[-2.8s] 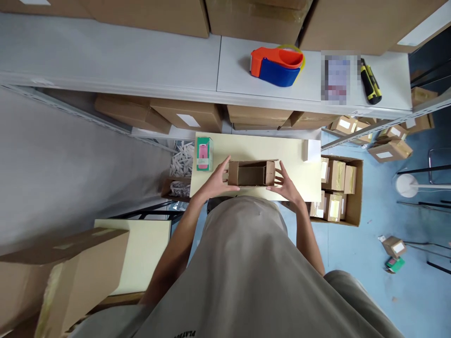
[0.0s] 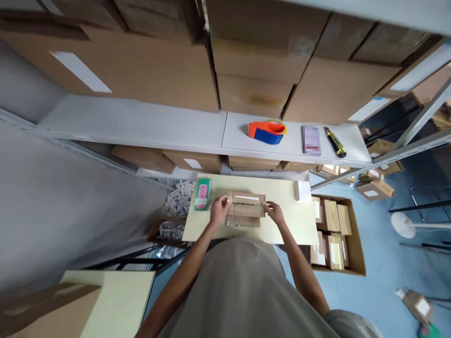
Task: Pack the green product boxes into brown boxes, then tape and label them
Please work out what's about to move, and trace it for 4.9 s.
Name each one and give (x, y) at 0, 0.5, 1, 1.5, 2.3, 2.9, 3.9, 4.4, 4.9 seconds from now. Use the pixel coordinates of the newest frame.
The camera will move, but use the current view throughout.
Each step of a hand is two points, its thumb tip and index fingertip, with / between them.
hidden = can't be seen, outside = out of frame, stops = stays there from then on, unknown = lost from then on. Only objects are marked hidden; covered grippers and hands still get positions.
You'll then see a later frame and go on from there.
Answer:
orange and blue tape dispenser: (267, 131) (264, 133) (263, 158) (245, 209) (245, 220) (251, 208) (249, 200) (265, 201) (295, 204)
left hand: (231, 202)/(229, 198) (248, 153)/(249, 142) (241, 191)/(245, 184) (237, 221)/(235, 214) (234, 209)/(235, 210) (221, 200)/(221, 204) (229, 193)/(230, 188) (235, 194)/(238, 191) (238, 194)/(238, 192)
right hand: (262, 203)/(263, 204) (264, 140)/(267, 127) (254, 168)/(259, 165) (239, 220)/(243, 215) (244, 231)/(246, 220) (247, 212)/(259, 215) (244, 206)/(258, 204) (260, 208)/(269, 207) (284, 209)/(297, 210)

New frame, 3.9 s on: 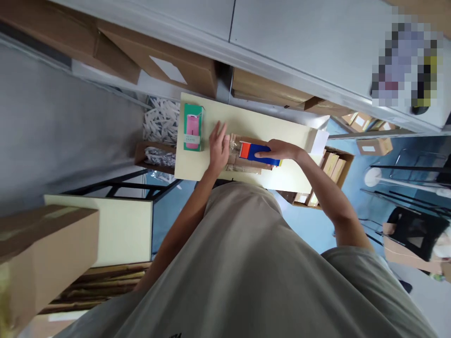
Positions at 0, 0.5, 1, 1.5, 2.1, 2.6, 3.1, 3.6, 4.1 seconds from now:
small brown cardboard box: (245, 156) (253, 157) (254, 157) (254, 157) (250, 156) (252, 159) (246, 156) (248, 155) (250, 160)
orange and blue tape dispenser: (259, 153) (278, 159) (308, 164) (290, 156) (291, 165) stops
left hand: (231, 137)/(231, 128) (239, 139)/(241, 134) (241, 139)/(240, 134) (242, 140)/(239, 131) (240, 149)/(231, 141) (233, 149)/(233, 147) (222, 168)/(222, 163) (221, 149)/(213, 139) (228, 161)/(217, 149)
right hand: (252, 160)/(268, 158) (272, 167)/(280, 164) (294, 167)/(306, 169) (281, 157)/(284, 157) (261, 151)/(273, 148) (274, 158)/(268, 155) (264, 174)/(260, 170) (279, 160)/(271, 150) (282, 164)/(285, 163)

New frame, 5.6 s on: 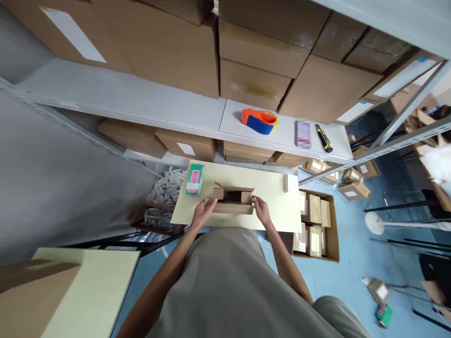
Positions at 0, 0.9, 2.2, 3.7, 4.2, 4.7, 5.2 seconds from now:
small brown cardboard box: (233, 199) (62, 335) outside outside stops
right hand: (254, 197)/(249, 199) (75, 314)/(82, 307) (31, 323)/(16, 306) outside outside outside outside

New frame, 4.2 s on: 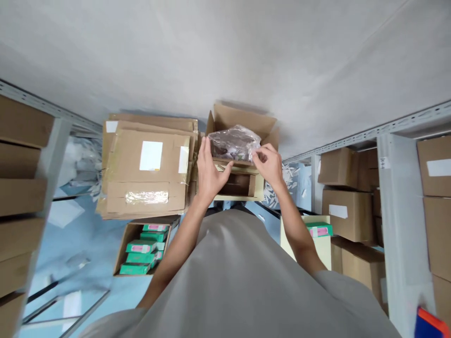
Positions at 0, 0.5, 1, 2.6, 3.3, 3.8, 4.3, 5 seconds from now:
small brown cardboard box: (236, 185) (236, 185) (236, 185) (236, 185) (237, 186) (257, 206) (309, 262) (322, 276)
clear plastic air cushion: (234, 144) (254, 184) (247, 185) (234, 185) (236, 186) (257, 206) (311, 265) (326, 280)
left hand: (232, 162)/(212, 138) (239, 183)/(234, 164) (236, 184)/(235, 178) (225, 190)/(227, 176) (221, 189)/(219, 175) (242, 198)/(241, 187) (302, 240)/(304, 235) (322, 243)/(321, 230)
right hand: (253, 152)/(251, 154) (272, 202)/(270, 208) (257, 196)/(255, 201) (240, 190)/(240, 186) (254, 191)/(256, 188) (271, 223)/(265, 227) (313, 289)/(307, 287) (319, 299)/(316, 293)

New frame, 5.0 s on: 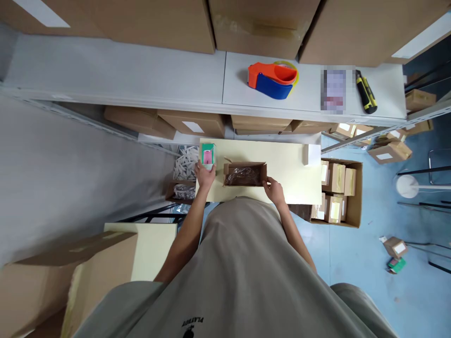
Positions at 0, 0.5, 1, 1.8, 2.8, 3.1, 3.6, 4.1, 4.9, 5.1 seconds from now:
small brown cardboard box: (245, 174) (244, 174) (246, 175) (245, 175) (244, 174) (212, 195) (134, 276) (124, 292) stops
green and pink product box: (207, 157) (205, 157) (252, 172) (247, 174) (243, 173) (212, 194) (134, 275) (125, 288) stops
crumpled clear plastic wrap: hidden hidden hidden hidden hidden hidden hidden hidden (98, 274) (82, 288)
left hand: (216, 165)/(205, 162) (213, 172)/(203, 165) (239, 185)/(239, 170) (229, 181)/(237, 168) (228, 176)/(222, 170) (197, 205)/(191, 200) (123, 309)/(128, 296) outside (107, 253)/(108, 252) unknown
right hand: (264, 182)/(262, 180) (261, 175)/(258, 170) (261, 182)/(259, 181) (258, 181)/(259, 166) (261, 174)/(263, 181) (227, 190)/(234, 195) (133, 259)/(151, 251) (119, 279)/(135, 267) (136, 266)/(147, 254) (134, 266)/(144, 254)

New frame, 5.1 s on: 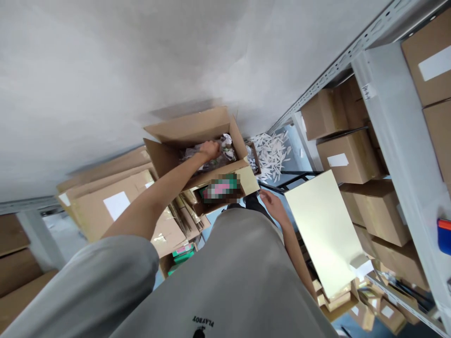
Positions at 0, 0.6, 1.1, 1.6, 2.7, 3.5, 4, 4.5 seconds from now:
small brown cardboard box: (219, 190) (219, 190) (219, 190) (219, 190) (219, 190) (221, 193) (244, 191) (318, 214)
green and pink product box: (220, 188) (220, 188) (220, 188) (220, 188) (220, 188) (220, 188) (246, 191) (321, 215)
crumpled clear plastic wrap: (204, 154) (185, 157) (223, 199) (221, 193) (222, 191) (220, 195) (246, 193) (320, 215)
right hand: (260, 195)/(257, 191) (242, 190)/(240, 181) (229, 203)/(230, 180) (238, 194)/(237, 195) (229, 185)/(226, 186) (234, 192)/(238, 179) (261, 196)/(259, 189) (340, 231)/(325, 222)

